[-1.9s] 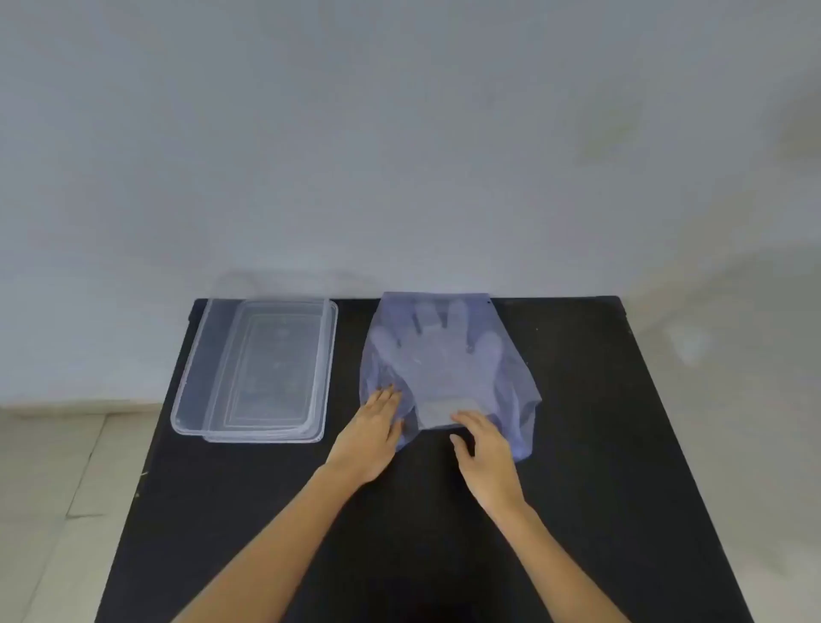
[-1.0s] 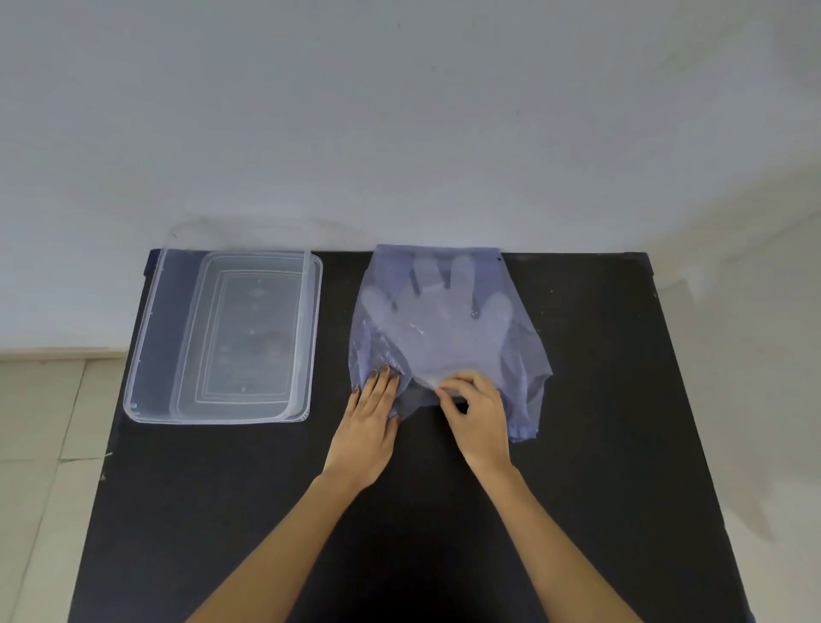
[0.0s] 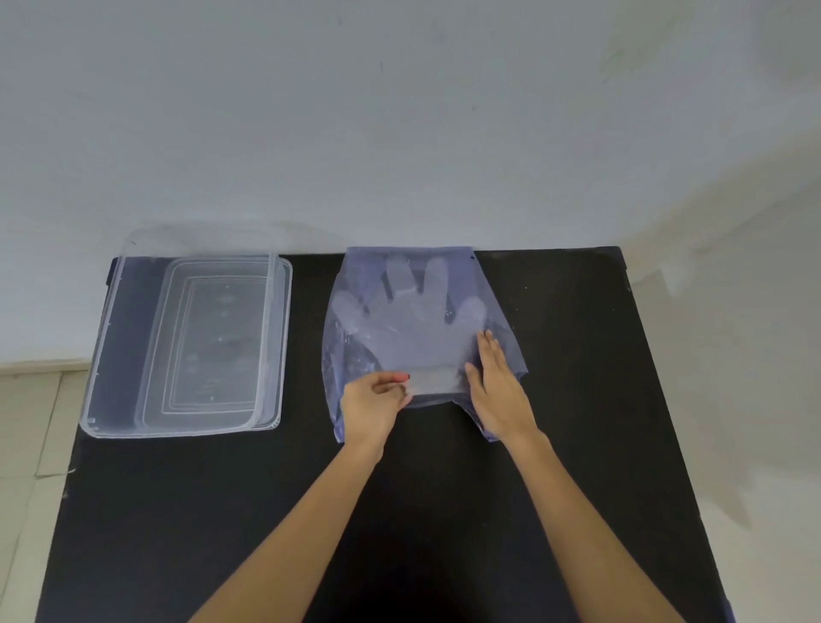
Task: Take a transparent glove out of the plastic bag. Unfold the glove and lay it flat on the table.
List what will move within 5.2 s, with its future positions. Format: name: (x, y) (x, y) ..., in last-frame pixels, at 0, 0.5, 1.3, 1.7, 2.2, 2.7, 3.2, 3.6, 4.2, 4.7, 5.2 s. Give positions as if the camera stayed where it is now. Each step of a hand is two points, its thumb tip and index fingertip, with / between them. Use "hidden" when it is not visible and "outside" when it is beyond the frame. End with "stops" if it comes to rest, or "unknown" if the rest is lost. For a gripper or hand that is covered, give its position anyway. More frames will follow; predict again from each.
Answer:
transparent plastic glove: (413, 333) (411, 353) (412, 384) (415, 391) (436, 428) (444, 455) (457, 516) outside outside (466, 520) (452, 527)
transparent plastic glove: (413, 333) (412, 353) (412, 384) (416, 392) (437, 430) (445, 459) (459, 526) outside outside (472, 545) (457, 546)
left hand: (399, 390)/(406, 378) (389, 415)/(394, 403) (385, 431)/(395, 431) (386, 403)/(365, 365) (380, 391)/(373, 373) (418, 472)/(402, 443) (431, 558)/(430, 530) outside outside (402, 570)/(404, 522) (410, 611)/(398, 558)
right hand: (470, 363)/(485, 330) (476, 358)/(485, 329) (452, 418)/(453, 418) (458, 432)/(460, 425) (480, 472)/(482, 457) (496, 489)/(494, 470) (519, 540)/(522, 509) outside outside (561, 538)/(574, 494) (536, 572)/(555, 545)

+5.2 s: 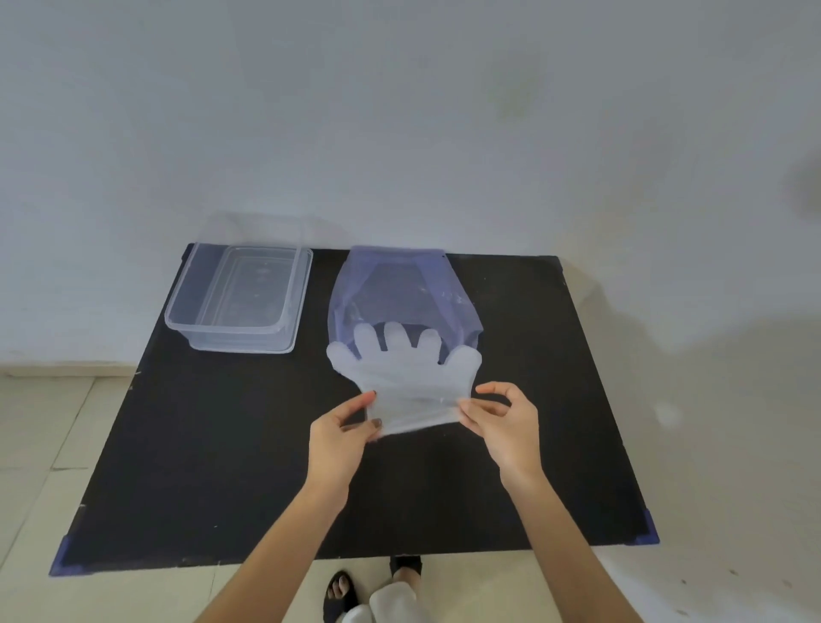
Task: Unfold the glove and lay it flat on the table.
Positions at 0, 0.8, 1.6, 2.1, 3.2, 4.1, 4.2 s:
transparent plastic glove: (409, 380) (406, 435) (405, 437) (405, 435) (406, 444) (410, 457) (411, 458)
transparent plastic glove: (409, 380) (406, 436) (405, 438) (405, 417) stops
left hand: (375, 422)/(370, 392) (376, 501)/(375, 481) (381, 498)/(383, 490) (381, 473)/(385, 462) (387, 489)/(391, 475) (395, 490)/(382, 466) (393, 490)/(377, 464)
right hand: (463, 403)/(477, 388) (467, 471)/(467, 461) (467, 482)/(466, 467) (459, 450)/(452, 478) (451, 459)/(450, 444) (451, 470)/(445, 444) (448, 469)/(446, 442)

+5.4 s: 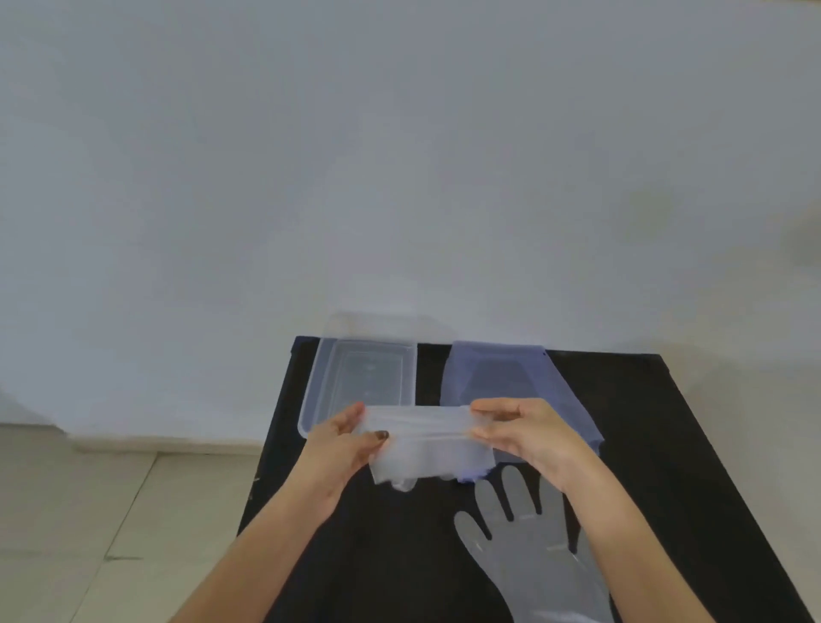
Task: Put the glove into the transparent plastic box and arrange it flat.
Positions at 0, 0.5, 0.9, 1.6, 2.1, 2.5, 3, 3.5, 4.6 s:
transparent plastic glove: (423, 441) (373, 328) (364, 305) (358, 363) (362, 373) (362, 373) (363, 376) stops
left hand: (386, 437)/(367, 405) (332, 330)/(325, 310) (323, 329)/(315, 289) (325, 384)/(334, 341) (344, 400)/(337, 356) (370, 397)/(366, 361) (376, 420)/(368, 375) (389, 433)/(396, 387) (391, 424)/(402, 394)
right hand: (473, 435)/(470, 411) (420, 334)/(422, 317) (400, 324)/(413, 300) (389, 395)/(389, 370) (387, 405)/(383, 397) (374, 410)/(379, 392) (371, 402)/(380, 373) (408, 393)/(420, 373) (408, 392)/(417, 374)

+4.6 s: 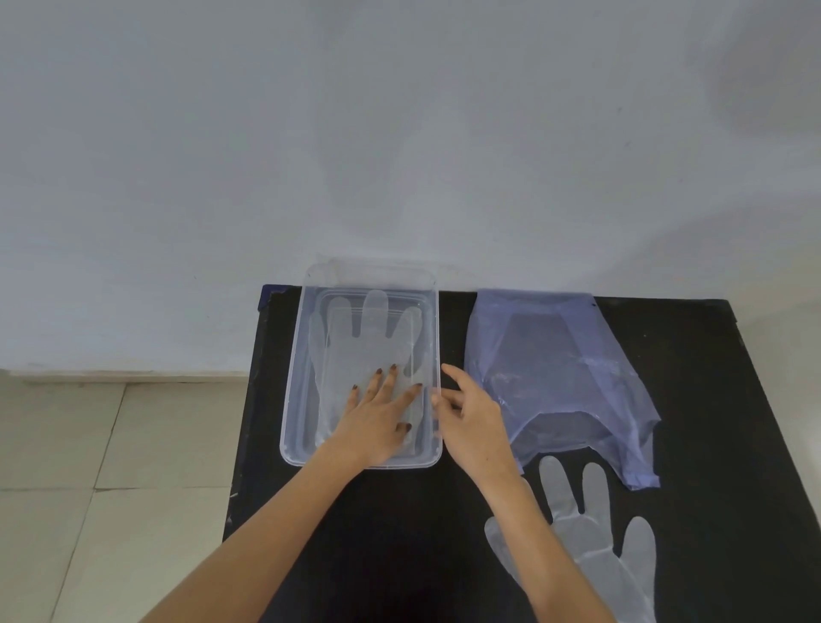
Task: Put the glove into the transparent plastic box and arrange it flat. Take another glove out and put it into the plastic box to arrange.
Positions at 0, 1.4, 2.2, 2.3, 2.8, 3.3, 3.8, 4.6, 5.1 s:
transparent plastic glove: (590, 548) (590, 548) (590, 548) (590, 548) (590, 548) (590, 548) (590, 548) (590, 548) outside
left hand: (407, 418)/(419, 375) (398, 418)/(397, 354) (385, 399)/(360, 346) (384, 397)/(359, 344) (357, 386)/(357, 348) (354, 416)/(363, 406) (407, 474)/(417, 456) outside outside
right hand: (434, 391)/(443, 359) (436, 393)/(438, 364) (437, 394)/(440, 366) (437, 394)/(440, 365) (438, 394)/(441, 365) (436, 395)/(441, 365) (512, 487)/(513, 450) outside/(675, 620) outside

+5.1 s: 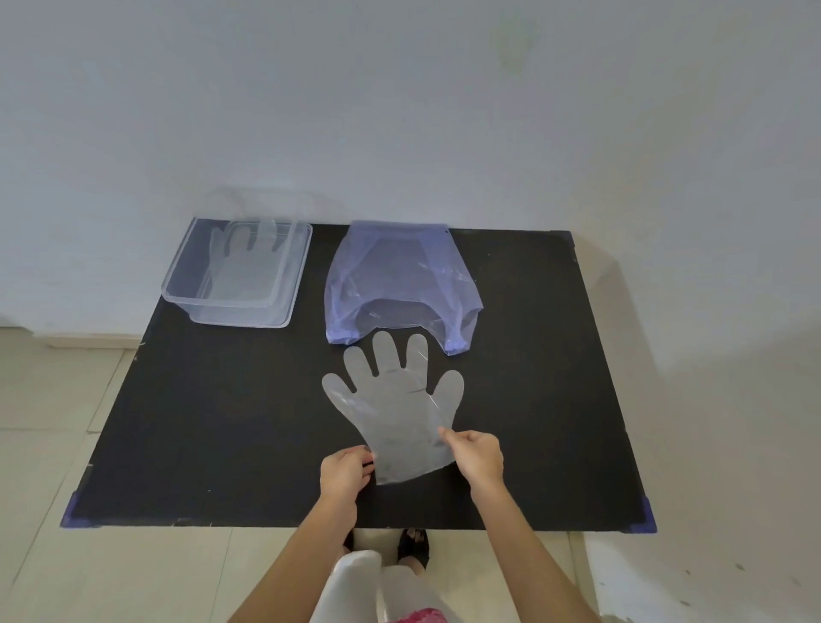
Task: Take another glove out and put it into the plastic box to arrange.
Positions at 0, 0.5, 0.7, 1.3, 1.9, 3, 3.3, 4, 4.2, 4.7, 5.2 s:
transparent plastic glove: (400, 411) (402, 410) (404, 409) (406, 422) (393, 402) (261, 279) (240, 263) (241, 208) (237, 196) (245, 221) (256, 260)
left hand: (367, 460)/(369, 451) (381, 439)/(367, 421) (387, 450)/(366, 418) (381, 443)/(361, 413) (359, 421)/(346, 394) (180, 269)/(215, 278) (172, 255)/(195, 255) (169, 198)/(181, 184) (173, 186)/(170, 153) (188, 240)/(187, 191) (211, 265)/(203, 227)
right hand: (444, 432)/(444, 443) (441, 433)/(456, 418) (439, 437)/(444, 408) (440, 443)/(440, 410) (428, 395)/(430, 364) (207, 231)/(212, 207) (202, 213)/(210, 193) (232, 186)/(254, 172) (231, 174)/(255, 152) (239, 234)/(238, 196) (253, 266)/(254, 253)

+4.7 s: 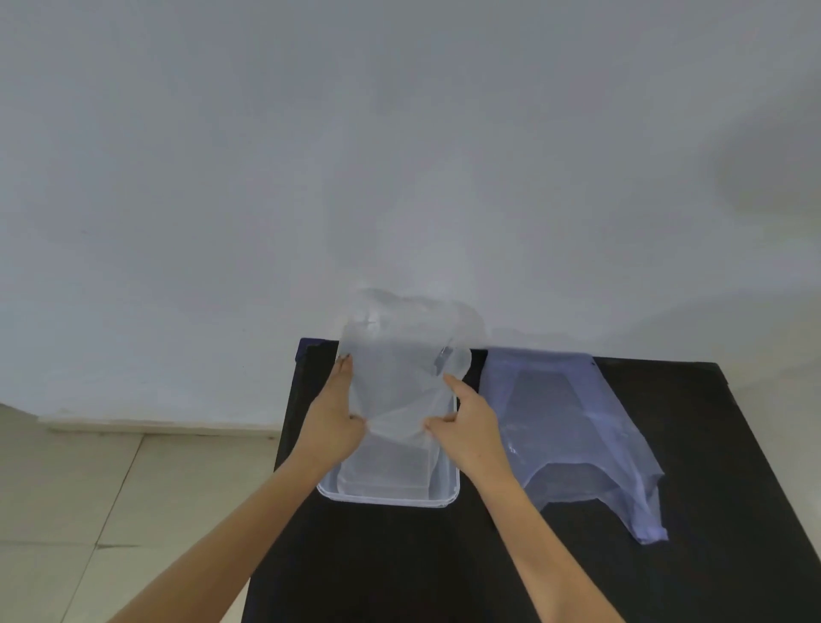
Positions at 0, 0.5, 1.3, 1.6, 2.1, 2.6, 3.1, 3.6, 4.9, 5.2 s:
transparent plastic glove: (398, 370) (393, 406) stops
left hand: (357, 417)/(351, 349) (368, 437)/(351, 380) (393, 449)/(393, 409) (395, 466)/(395, 422) (410, 452)/(418, 421) (415, 455)/(417, 421) (399, 438)/(408, 434) (426, 460)/(435, 444) (425, 451)/(434, 420) (407, 444)/(418, 431)
right hand: (432, 420)/(433, 371) (424, 441)/(415, 417) (407, 451)/(419, 411) (405, 452)/(420, 410) (466, 407)/(457, 394) (460, 425)/(462, 409) (461, 425)/(457, 413) stops

